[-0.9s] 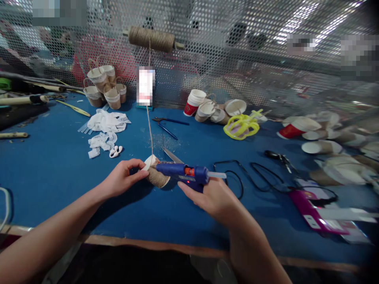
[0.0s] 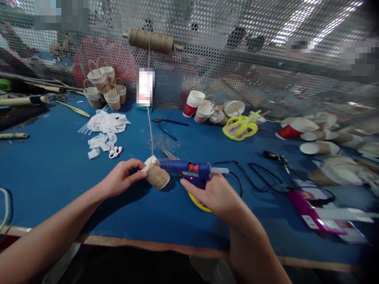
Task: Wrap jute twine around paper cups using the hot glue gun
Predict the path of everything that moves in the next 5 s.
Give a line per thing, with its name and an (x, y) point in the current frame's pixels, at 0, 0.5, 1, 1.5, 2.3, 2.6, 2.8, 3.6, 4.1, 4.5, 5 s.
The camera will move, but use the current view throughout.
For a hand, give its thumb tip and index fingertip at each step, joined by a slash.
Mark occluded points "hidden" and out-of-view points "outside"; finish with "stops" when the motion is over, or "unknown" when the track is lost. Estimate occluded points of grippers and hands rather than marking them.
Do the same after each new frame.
blue hot glue gun: (191, 170) (187, 173) (188, 173) (190, 165) (192, 165) (193, 167) (194, 167) (186, 174) (184, 176) (191, 169) (189, 165)
right hand: (182, 178)/(188, 186) (180, 181)/(184, 188) (181, 180)/(186, 188) (182, 175)/(195, 188) (183, 175)/(194, 187) (184, 177)/(196, 189) (184, 178)/(196, 190) (179, 183)/(180, 186) (180, 184)/(179, 186) (183, 178)/(186, 183) (183, 174)/(191, 185)

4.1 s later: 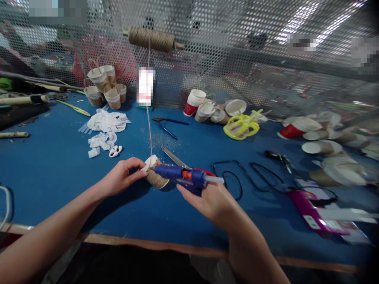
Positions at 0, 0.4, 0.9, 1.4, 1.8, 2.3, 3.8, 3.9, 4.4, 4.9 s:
twine-wrapped paper cup: (156, 176) (156, 174) (157, 173) (157, 173) (158, 173) (160, 179) (162, 187) (162, 188) (158, 190) (161, 184)
blue hot glue gun: (184, 176) (191, 169) (190, 164) (202, 144) (196, 150) (203, 159) stops
jute twine strand: (150, 134) (150, 134) (150, 134) (150, 134) (150, 134) (156, 135) (166, 138) (166, 138) (159, 142) (171, 139)
left hand: (146, 172)/(146, 174) (145, 172)/(145, 174) (146, 172)/(145, 175) (146, 172)/(147, 174) (146, 173)/(147, 173) (148, 176)/(148, 177) (148, 186)/(147, 188) (148, 185)/(147, 187) (156, 183)/(152, 185) (153, 180)/(149, 185)
right hand: (180, 184)/(179, 186) (183, 178)/(186, 183) (183, 174)/(191, 185) (194, 152)/(197, 154) (196, 149)/(198, 153) (151, 149)/(151, 150) (168, 161)/(165, 167) (168, 161)/(165, 167) (159, 169)/(161, 173) (170, 154)/(173, 154)

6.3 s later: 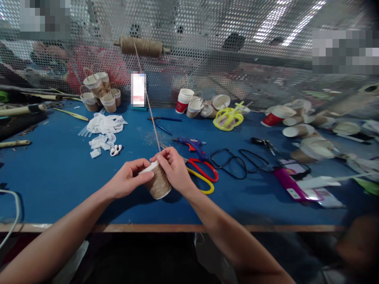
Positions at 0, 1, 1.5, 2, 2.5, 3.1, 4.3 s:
twine-wrapped paper cup: (157, 181) (159, 185) (153, 219) (159, 181) (160, 188) (162, 178) (158, 167)
blue hot glue gun: (193, 145) (193, 145) (193, 145) (193, 145) (193, 145) (191, 143) (188, 159)
jute twine strand: (156, 135) (169, 131) (146, 156) (155, 139) (153, 140) (134, 133) (134, 133)
left hand: (154, 173)/(150, 177) (154, 178)/(150, 184) (141, 198)/(143, 199) (150, 172)/(146, 175) (153, 178)/(150, 181) (154, 171)/(149, 174) (149, 165)/(149, 169)
right hand: (158, 155)/(162, 158) (159, 112)/(153, 109) (159, 193)/(160, 199) (163, 149)/(156, 150) (157, 155)/(154, 159) (189, 143)/(189, 143) (179, 167)/(187, 174)

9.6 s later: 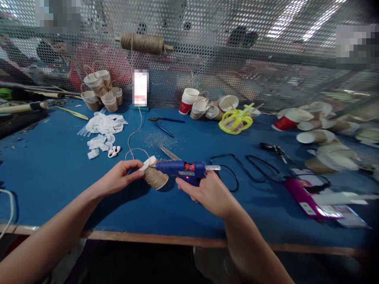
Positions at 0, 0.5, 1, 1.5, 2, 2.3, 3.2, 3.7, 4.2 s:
twine-wrapped paper cup: (155, 175) (154, 176) (155, 173) (155, 174) (155, 176) (157, 181) (157, 187) (156, 191) (154, 192)
blue hot glue gun: (185, 170) (183, 173) (190, 163) (189, 156) (193, 142) (193, 150) stops
jute twine strand: (131, 135) (131, 135) (131, 135) (131, 135) (131, 135) (131, 135) (156, 147) (155, 150) (154, 151)
left hand: (144, 171)/(145, 176) (144, 172)/(145, 176) (144, 172)/(144, 177) (145, 172)/(146, 176) (145, 174)/(148, 176) (147, 179)/(150, 181) (146, 180)/(147, 183) (143, 182)/(144, 186) (139, 180)/(142, 181)
right hand: (177, 178)/(183, 185) (175, 181)/(179, 185) (181, 174)/(186, 185) (182, 164)/(186, 169) (192, 143)/(195, 152) (168, 146)/(165, 154) (166, 162)/(170, 165) (164, 166)/(169, 170) (164, 171)/(173, 172)

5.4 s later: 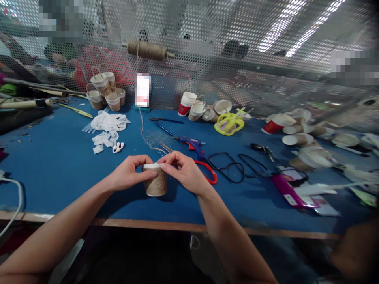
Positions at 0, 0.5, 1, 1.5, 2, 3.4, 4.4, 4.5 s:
twine-wrapped paper cup: (155, 180) (155, 180) (158, 179) (160, 174) (165, 178) (159, 165) stops
blue hot glue gun: (194, 145) (194, 145) (194, 145) (194, 145) (194, 145) (193, 156) (186, 164) (186, 164)
jute twine strand: (152, 148) (151, 148) (150, 149) (150, 145) (130, 141) (135, 134) stops
left hand: (157, 173)/(152, 172) (156, 173)/(152, 173) (155, 172)/(157, 173) (156, 168)/(155, 171) (158, 173)/(155, 174) (151, 162)/(148, 166) stops
right hand: (162, 165)/(167, 167) (162, 165)/(168, 167) (160, 167)/(165, 169) (160, 156)/(162, 157) (138, 146)/(139, 147) (182, 165)/(183, 166) (179, 171)/(181, 173) (179, 171)/(181, 173)

